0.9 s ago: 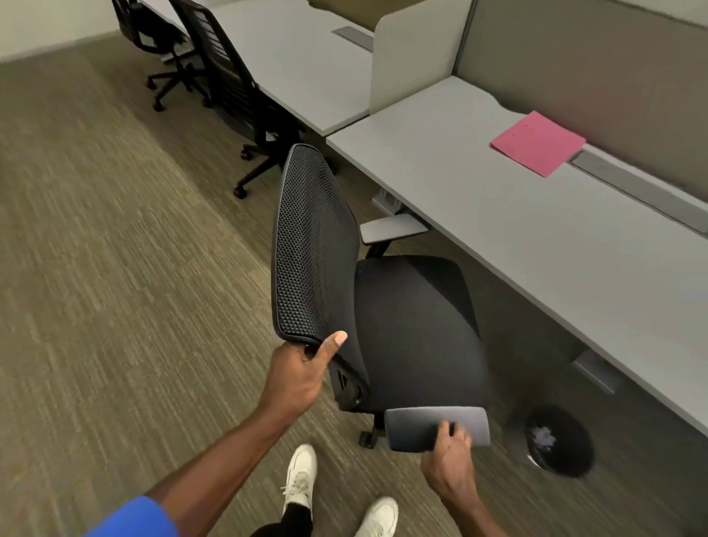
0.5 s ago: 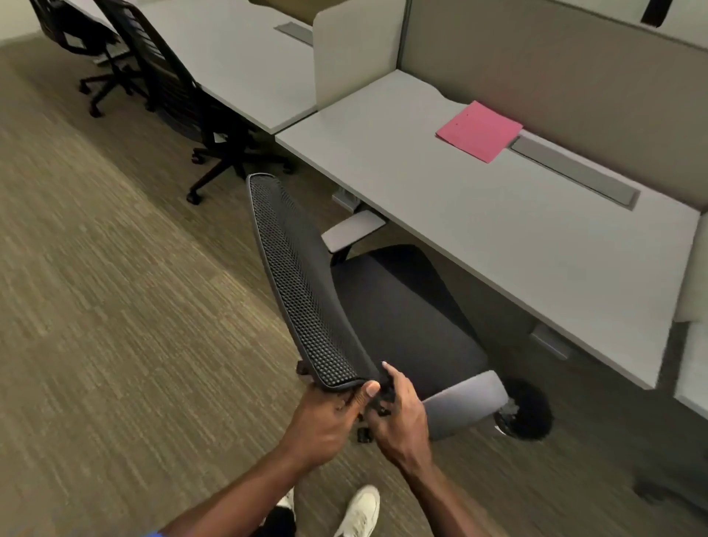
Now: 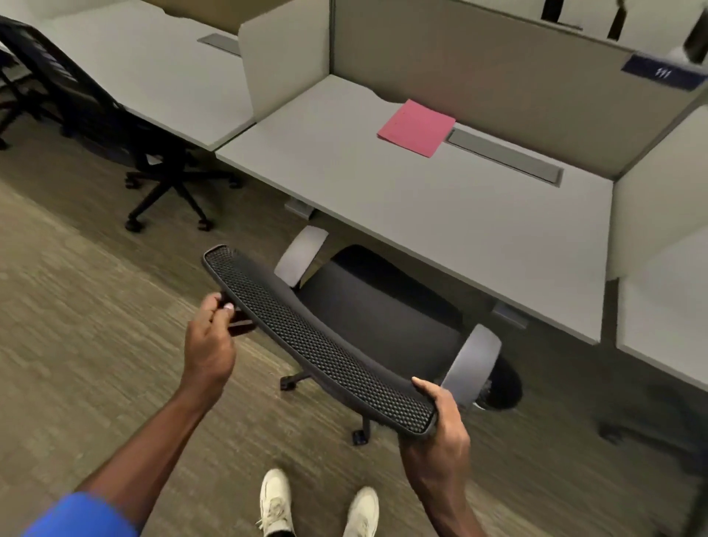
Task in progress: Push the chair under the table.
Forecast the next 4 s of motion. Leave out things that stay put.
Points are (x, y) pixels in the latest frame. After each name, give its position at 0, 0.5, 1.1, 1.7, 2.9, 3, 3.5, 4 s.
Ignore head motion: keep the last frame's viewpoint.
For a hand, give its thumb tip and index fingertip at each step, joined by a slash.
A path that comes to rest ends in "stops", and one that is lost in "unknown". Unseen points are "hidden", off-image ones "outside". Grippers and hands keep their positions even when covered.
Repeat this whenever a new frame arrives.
black mesh-back office chair with gray armrests: (352, 338) (349, 339) (338, 321) (366, 284) (395, 216) (392, 214) stops
left hand: (228, 305)/(250, 300) (270, 292)/(256, 277) (258, 266)/(260, 268) (297, 232)/(296, 236) (341, 162)/(338, 171) (340, 162)/(337, 171) (341, 162)/(337, 169) (353, 167)/(340, 172)
right hand: (400, 417)/(416, 383) (396, 407)/(429, 382) (406, 360)/(422, 355) (438, 300)/(450, 302) (460, 221)/(465, 226) (460, 221)/(465, 226) (462, 218)/(467, 226) (454, 213)/(467, 218)

